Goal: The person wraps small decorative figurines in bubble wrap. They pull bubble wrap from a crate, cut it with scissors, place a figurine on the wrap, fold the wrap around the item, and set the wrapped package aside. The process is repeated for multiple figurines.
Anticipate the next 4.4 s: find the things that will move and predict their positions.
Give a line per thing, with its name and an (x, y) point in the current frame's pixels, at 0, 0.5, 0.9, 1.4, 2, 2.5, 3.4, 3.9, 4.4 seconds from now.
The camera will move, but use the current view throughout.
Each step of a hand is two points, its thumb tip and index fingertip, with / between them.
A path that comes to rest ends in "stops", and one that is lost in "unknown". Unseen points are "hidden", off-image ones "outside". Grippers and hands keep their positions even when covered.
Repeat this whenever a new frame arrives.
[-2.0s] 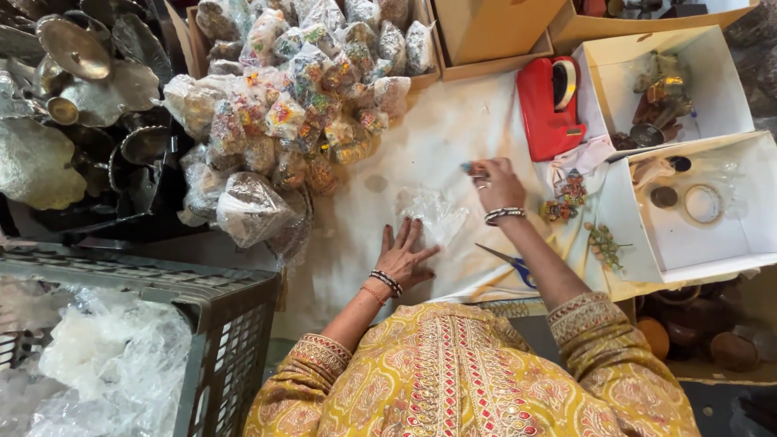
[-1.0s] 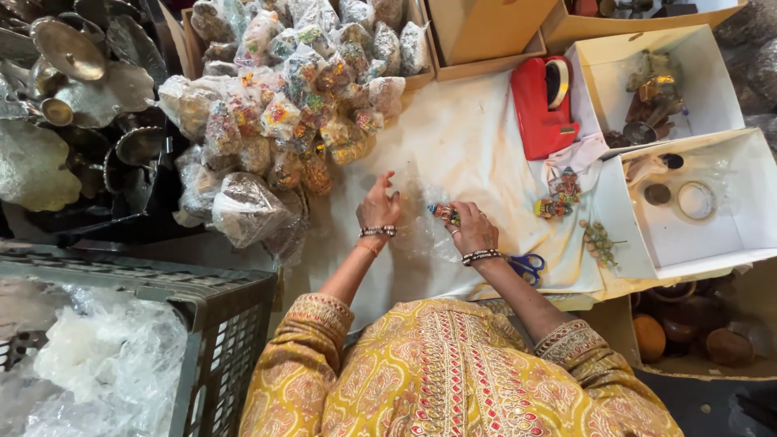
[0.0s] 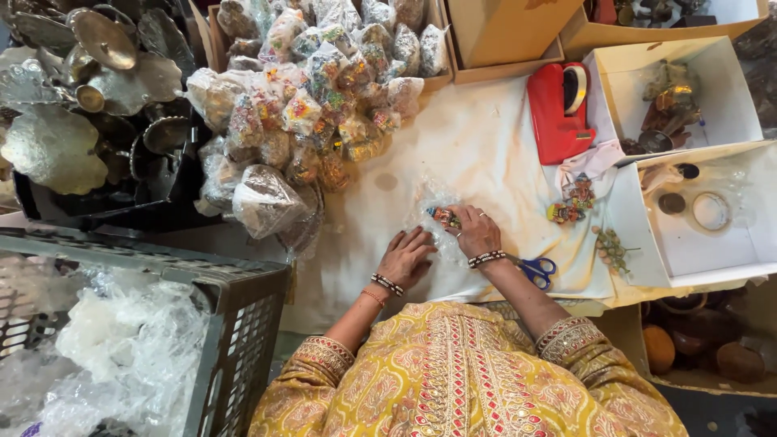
small clear bubble wrap sheet: (435, 214) (435, 214) (435, 214) (435, 214) (435, 214) (435, 214) (435, 214) (443, 228) (445, 220)
left hand: (426, 266)/(433, 251) (427, 267)/(434, 251) (408, 246)/(409, 239) (402, 255)/(402, 249) (411, 269)/(396, 241) (411, 272)/(396, 238) (413, 265)/(396, 237) (425, 265)/(420, 240) (445, 245)/(442, 240)
right hand: (447, 228)/(450, 208) (448, 228)/(450, 209) (447, 229)/(450, 207) (447, 232)/(449, 211) (445, 233)/(445, 211) (447, 232)/(446, 209) (441, 216)/(450, 222) (463, 209)/(462, 209) (482, 215)/(483, 212)

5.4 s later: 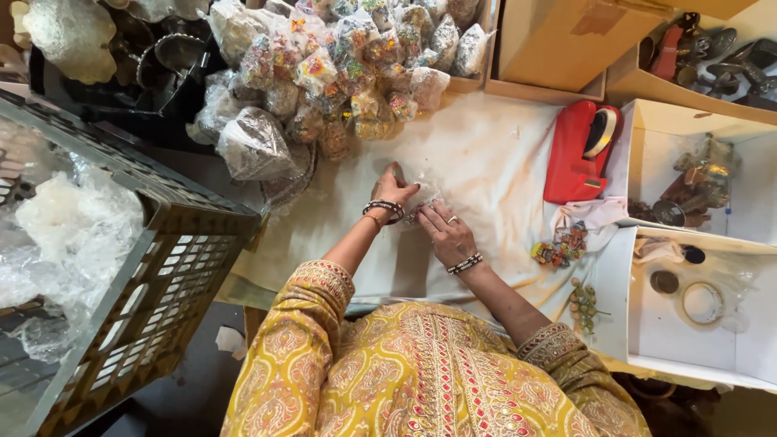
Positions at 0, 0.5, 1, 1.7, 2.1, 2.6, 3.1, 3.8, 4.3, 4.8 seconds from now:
small clear bubble wrap sheet: (422, 204) (431, 204) (431, 213) (420, 222) (406, 217) (407, 230) (411, 262) (417, 230) (414, 235) (395, 225)
left hand: (417, 187)/(398, 167) (427, 200)/(424, 202) (423, 219)/(426, 213) (418, 239)/(423, 231) (384, 242)/(387, 234) (404, 226)/(406, 227) (408, 259)/(413, 228) (413, 246)/(415, 223) (411, 249)/(411, 214) (389, 220)/(385, 206)
right hand: (436, 232)/(420, 213) (433, 229)/(427, 221) (433, 230)/(429, 223) (432, 240)/(420, 214) (441, 224)/(426, 210) (427, 241)/(420, 226) (433, 252)/(411, 248) (424, 236)/(419, 222) (417, 237)/(418, 222) (414, 260)/(422, 221)

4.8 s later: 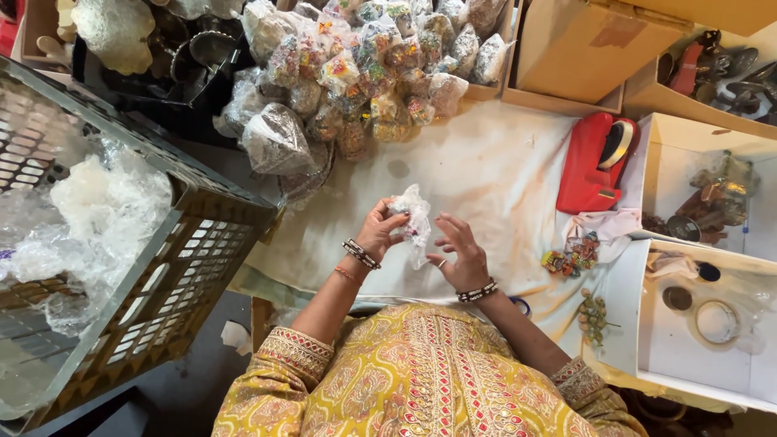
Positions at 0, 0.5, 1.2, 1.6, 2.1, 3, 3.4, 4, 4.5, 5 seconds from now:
small clear bubble wrap sheet: (412, 220) (423, 219) (428, 232) (430, 237) (422, 235) (420, 238) (413, 232) (422, 248) (446, 185) (417, 93)
left hand: (405, 216)/(402, 202) (417, 224)/(417, 206) (428, 246)/(426, 219) (432, 252)/(431, 225) (428, 246)/(428, 224) (427, 247)/(430, 224) (421, 243)/(418, 215) (414, 231)/(415, 228) (390, 230)/(387, 200) (386, 225)/(385, 201)
right hand: (428, 256)/(439, 217) (424, 246)/(430, 238) (434, 245)/(433, 239) (436, 241)/(438, 247) (435, 241)/(433, 234) (451, 229)/(454, 223) (425, 254)/(424, 231) (429, 261)/(425, 237) (446, 190)/(445, 191) (410, 97)/(420, 85)

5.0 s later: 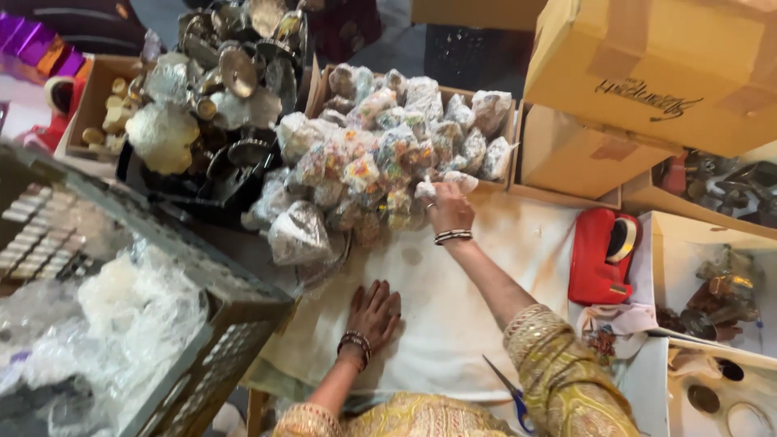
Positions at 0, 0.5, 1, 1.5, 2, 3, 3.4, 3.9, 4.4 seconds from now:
colorful painted figurine: (600, 341) (600, 341) (600, 341) (600, 341) (592, 339) (581, 325) (553, 315) stops
colorful figurine with yellow base: (573, 360) (573, 360) (573, 360) (573, 360) (573, 360) (573, 360) (574, 349) (576, 342) (576, 342)
right hand: (422, 196)/(432, 185) (411, 189)/(425, 178) (420, 203)/(435, 181) (476, 315)/(479, 297) (602, 352)/(611, 347) (579, 347)/(601, 332) (566, 354)/(581, 338) (474, 365)/(484, 346) (464, 365)/(471, 347)

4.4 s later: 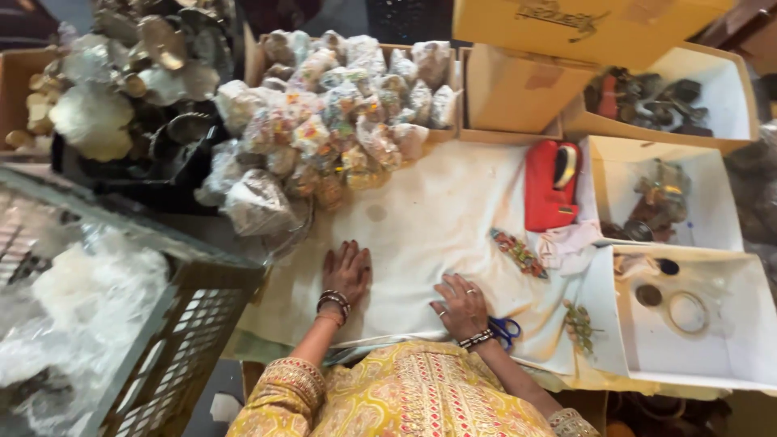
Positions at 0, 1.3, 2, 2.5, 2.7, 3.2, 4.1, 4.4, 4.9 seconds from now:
tangled bunch of bubble wrap: (91, 297) (126, 319) outside (114, 356) (102, 366) outside (88, 326) (46, 343) (27, 356)
left hand: (366, 272)/(365, 249) (14, 405)/outside outside (68, 396)/(58, 328) (26, 396)/(38, 346) outside (66, 348)/(46, 322) outside outside
right hand: (432, 305)/(436, 287) (434, 284)/(441, 265) (434, 281)/(443, 264) (435, 281)/(443, 265) (436, 281)/(444, 265) (435, 282)/(443, 266) (149, 350)/(121, 293) (145, 343)/(133, 335) (178, 340)/(178, 334)

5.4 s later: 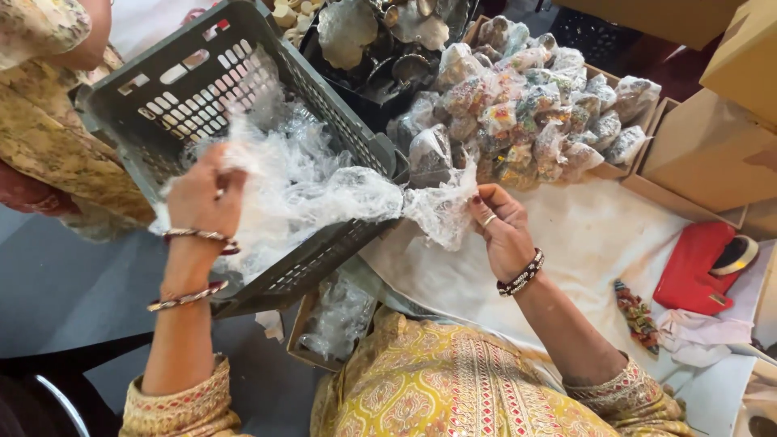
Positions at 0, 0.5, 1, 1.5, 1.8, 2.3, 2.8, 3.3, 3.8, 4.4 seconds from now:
tangled bunch of bubble wrap: (297, 200) (313, 199) (263, 205) (241, 189) (270, 184) (285, 198) (299, 209) (295, 165) (294, 178) (294, 178)
crumpled bubble wrap piece: hidden hidden hidden (319, 183) (324, 165) (339, 180) (357, 198) (412, 281) (491, 243) (530, 251)
left hand: (244, 169)/(232, 150) (262, 244)/(226, 178) (251, 238)/(240, 235) (312, 196)/(319, 199) (213, 188)/(209, 201) (197, 176)/(191, 160) (317, 183)/(327, 175) (251, 143)/(258, 146) (362, 211)/(367, 177) (529, 249)/(509, 251)
right hand: (475, 199)/(469, 198) (460, 164)/(457, 144) (362, 192)/(352, 152) (349, 234)/(345, 189) (365, 208)/(367, 194) (366, 210)/(370, 194) (378, 217)/(367, 194) (427, 258)/(410, 240) (516, 231)/(516, 213) (543, 266)/(551, 245)

